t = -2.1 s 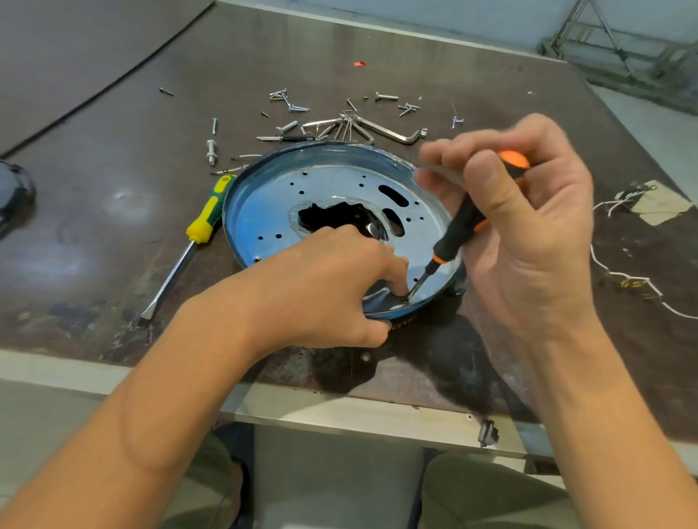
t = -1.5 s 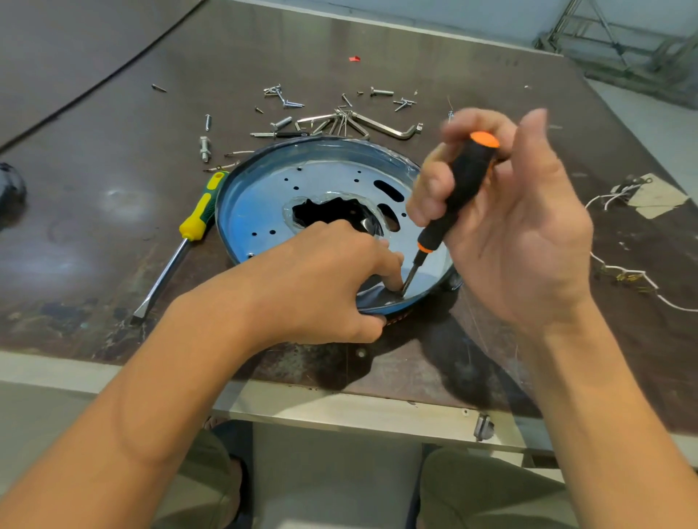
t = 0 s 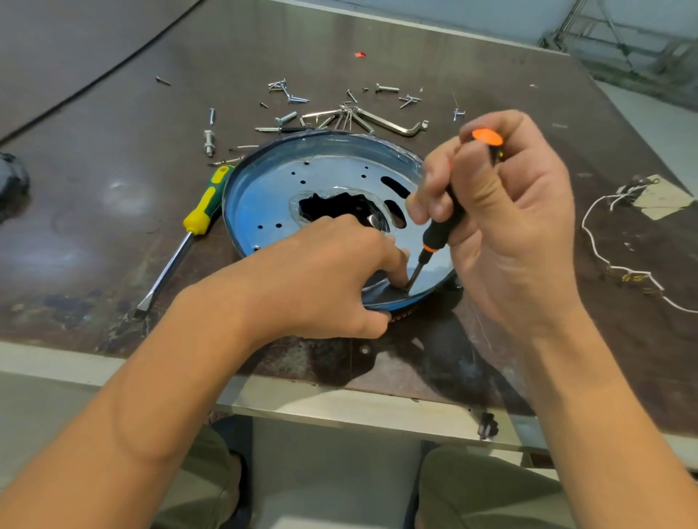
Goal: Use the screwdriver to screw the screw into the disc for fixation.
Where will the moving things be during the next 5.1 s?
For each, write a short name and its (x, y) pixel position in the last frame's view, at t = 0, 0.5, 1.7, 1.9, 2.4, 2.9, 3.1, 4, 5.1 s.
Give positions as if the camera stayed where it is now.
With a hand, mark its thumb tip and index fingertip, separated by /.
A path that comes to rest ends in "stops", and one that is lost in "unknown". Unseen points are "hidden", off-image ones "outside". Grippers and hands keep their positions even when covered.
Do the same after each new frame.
black and orange screwdriver: (447, 215) (449, 208) (439, 209) (444, 208) (442, 202) (449, 208) (472, 216) (501, 271) (529, 260)
blue metal disc with black base: (340, 216) (341, 216) (343, 215) (343, 213) (342, 212) (343, 214) (343, 215) (338, 215) (312, 218)
left hand: (397, 315)/(413, 280) (395, 315)/(409, 281) (395, 313)/(411, 279) (394, 312)/(410, 280) (392, 313)/(408, 281) (414, 313)/(409, 281) (428, 320)/(408, 282) (404, 310)/(412, 292) (424, 287)/(417, 253)
right hand: (459, 134)/(454, 136) (497, 114)/(443, 127) (455, 142)/(442, 139) (488, 122)/(448, 123) (467, 132)/(437, 119) (500, 123)/(437, 129) (473, 142)/(482, 157) (453, 202)/(452, 205) (500, 208)/(505, 190)

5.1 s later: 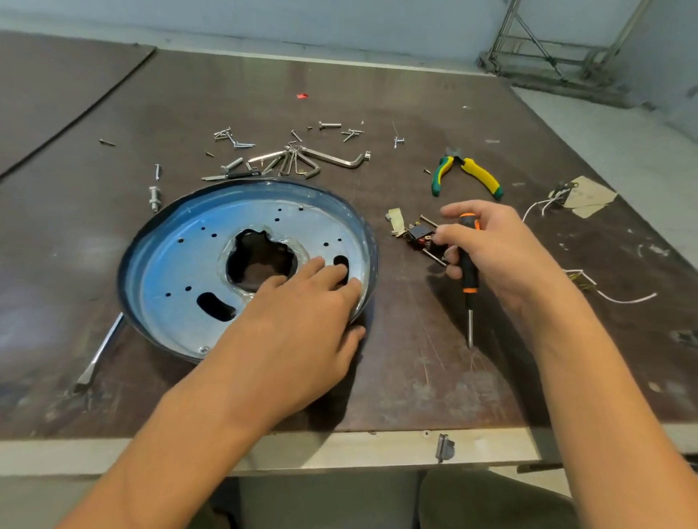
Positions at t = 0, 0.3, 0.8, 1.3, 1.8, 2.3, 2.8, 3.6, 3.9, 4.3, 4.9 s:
black and orange screwdriver: (469, 275) (508, 273) (466, 247) (454, 252) (450, 256) (450, 239) (468, 230) (432, 227) (429, 230) (423, 236) (409, 249)
blue metal disc with black base: (249, 267) (244, 262) (271, 213) (257, 188) (197, 166) (131, 138) (81, 130) (249, 166) (242, 172) (213, 162) (235, 167)
left hand: (365, 319)/(360, 285) (364, 309)/(357, 294) (311, 245)/(324, 209) (270, 228)/(276, 190) (181, 183)/(175, 162) (58, 116)/(66, 98) (44, 142)/(73, 125) (250, 199)/(236, 184) (239, 207)/(225, 195) (201, 197)/(196, 179) (238, 202)/(230, 188)
right hand: (435, 230)/(438, 213) (475, 226)/(475, 208) (443, 256)/(439, 243) (440, 261)/(435, 247) (438, 261)/(427, 253) (437, 237)/(428, 227) (440, 222)/(436, 207) (408, 225)/(403, 219) (400, 237)/(389, 228) (405, 238)/(398, 239) (361, 184)/(359, 178)

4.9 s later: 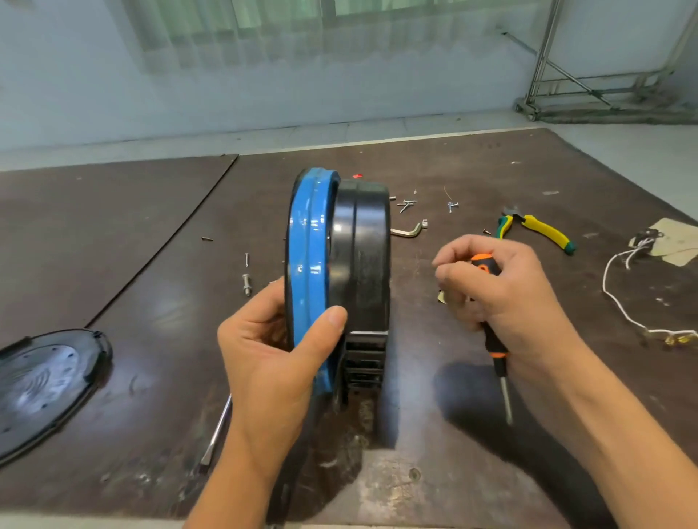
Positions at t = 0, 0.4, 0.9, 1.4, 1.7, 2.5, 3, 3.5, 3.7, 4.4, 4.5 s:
black and orange screwdriver: (495, 336) (477, 357) (469, 368) (451, 384) (453, 382) (478, 357) (500, 353) (516, 359) (510, 360) (555, 393) (556, 409)
blue metal disc with black base: (337, 280) (343, 281) (341, 281) (332, 281) (347, 280) (361, 280) (374, 279) (381, 278) (378, 279) (347, 297) (340, 309)
long silver screw: hidden (414, 272) (406, 283) (391, 289) hidden hidden hidden hidden (441, 310) hidden hidden
left hand: (341, 310)/(333, 297) (352, 312)/(340, 283) (350, 309)/(338, 288) (342, 301)/(326, 293) (359, 308)/(343, 299) (372, 313)/(356, 299) (384, 315)/(369, 293) (391, 322)/(375, 301) (390, 320)/(374, 300) (422, 338)/(409, 327) (421, 345)/(412, 331)
right hand: (439, 275)/(437, 273) (421, 266)/(416, 264) (411, 275)/(421, 289) (397, 290)/(402, 298) (404, 281)/(413, 293) (415, 290)/(425, 305) (427, 291)/(434, 300) (442, 297)/(455, 306) (437, 299)/(445, 304) (465, 312)/(448, 325) (466, 330)/(437, 338)

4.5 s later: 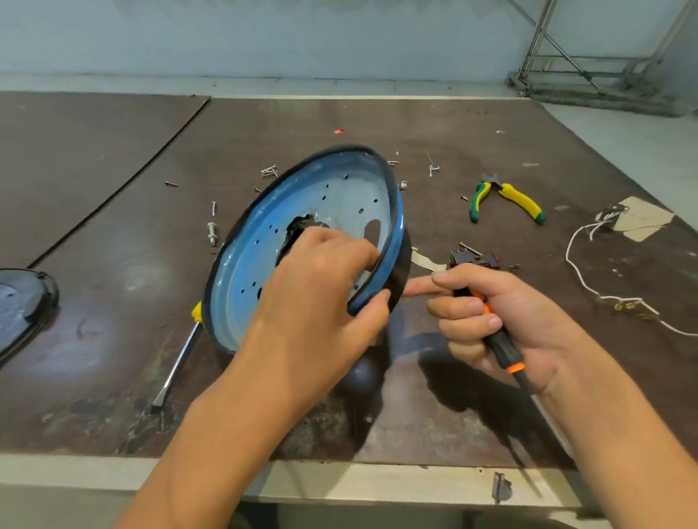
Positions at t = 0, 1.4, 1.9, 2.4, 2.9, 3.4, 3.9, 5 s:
black and orange screwdriver: (509, 358) (509, 325) (499, 333) (488, 320) (476, 320) (459, 318) (441, 349) (459, 297)
blue metal disc with black base: (305, 251) (334, 285) stops
long silver screw: hidden (484, 281) (478, 301) (478, 282) (455, 267) (431, 296) hidden (410, 306)
left hand: (386, 292)/(378, 278) (421, 340)/(409, 316) (422, 340)/(405, 314) (422, 342)/(400, 320) (426, 342)/(402, 330) (418, 347)/(397, 333) (430, 339)/(401, 339) (414, 309)/(411, 312)
right hand: (433, 281)/(404, 289) (480, 272)/(459, 244) (464, 286)/(439, 253) (467, 253)/(454, 225) (432, 274)/(430, 243) (416, 266)/(424, 230) (393, 295)/(395, 244) (447, 242)/(430, 233)

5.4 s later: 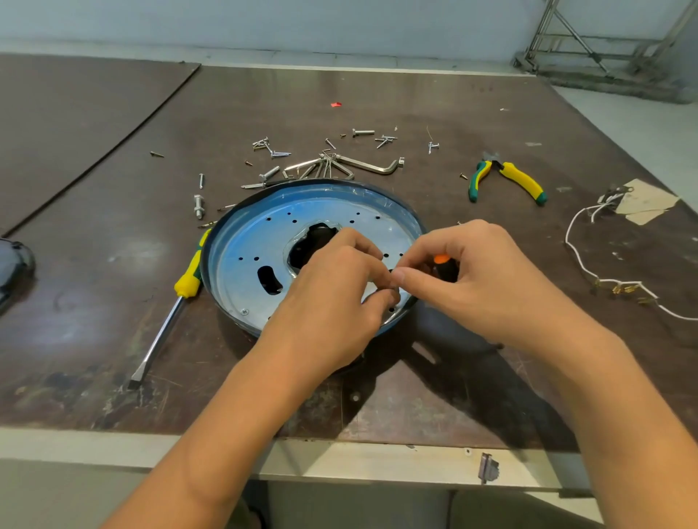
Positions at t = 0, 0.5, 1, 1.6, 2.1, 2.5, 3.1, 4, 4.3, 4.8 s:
long silver screw: (395, 284) (395, 299) (389, 305) (396, 278) hidden hidden hidden (390, 309) stops
left hand: (401, 286)/(402, 285) (361, 288)/(396, 275) (362, 290)/(396, 285) (385, 290)/(401, 278) (402, 289)/(398, 298) (399, 297)/(407, 300) (395, 297)/(407, 295) (382, 305)/(413, 282) (404, 286)/(405, 270) (403, 290)/(408, 283)
right hand: (389, 268)/(395, 284) (388, 278)/(393, 287) (378, 289)/(388, 299) (404, 272)/(393, 274) (404, 256)/(406, 219) (404, 255)/(406, 221) (404, 255)/(403, 228) (402, 255)/(402, 225) (404, 253)/(408, 215) (403, 253)/(406, 220)

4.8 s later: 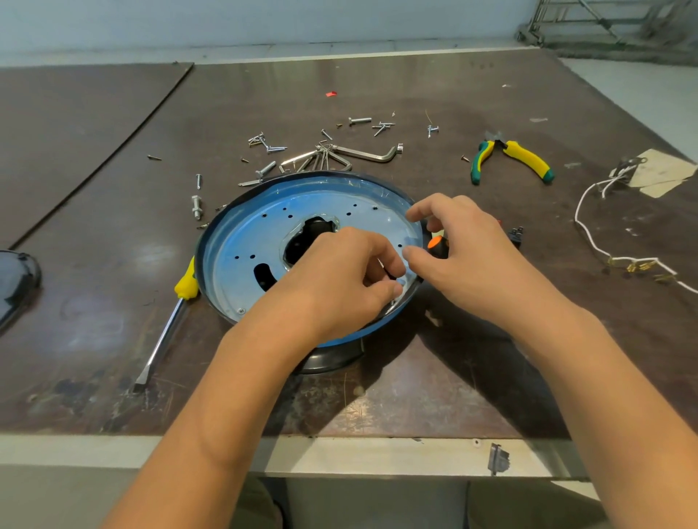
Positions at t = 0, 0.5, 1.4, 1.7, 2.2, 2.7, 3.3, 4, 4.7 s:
black and orange screwdriver: (438, 247) (438, 247) (489, 278) (484, 209) (437, 227) (407, 228) (391, 229) (403, 227) (416, 223)
left hand: (403, 280)/(408, 272) (402, 288)/(405, 286) (395, 293)/(403, 291) (374, 292)/(403, 287) (381, 293)/(403, 286) (375, 293)/(402, 287) (392, 301)/(398, 293) (393, 294)/(398, 291) (402, 289)/(402, 291)
right hand: (402, 242)/(403, 207) (401, 243)/(402, 209) (434, 210)/(418, 201) (501, 146)/(489, 92) (435, 184)/(422, 139) (418, 187)/(379, 167) (393, 164)/(367, 169) (409, 151)/(396, 151) (393, 168)/(413, 158)

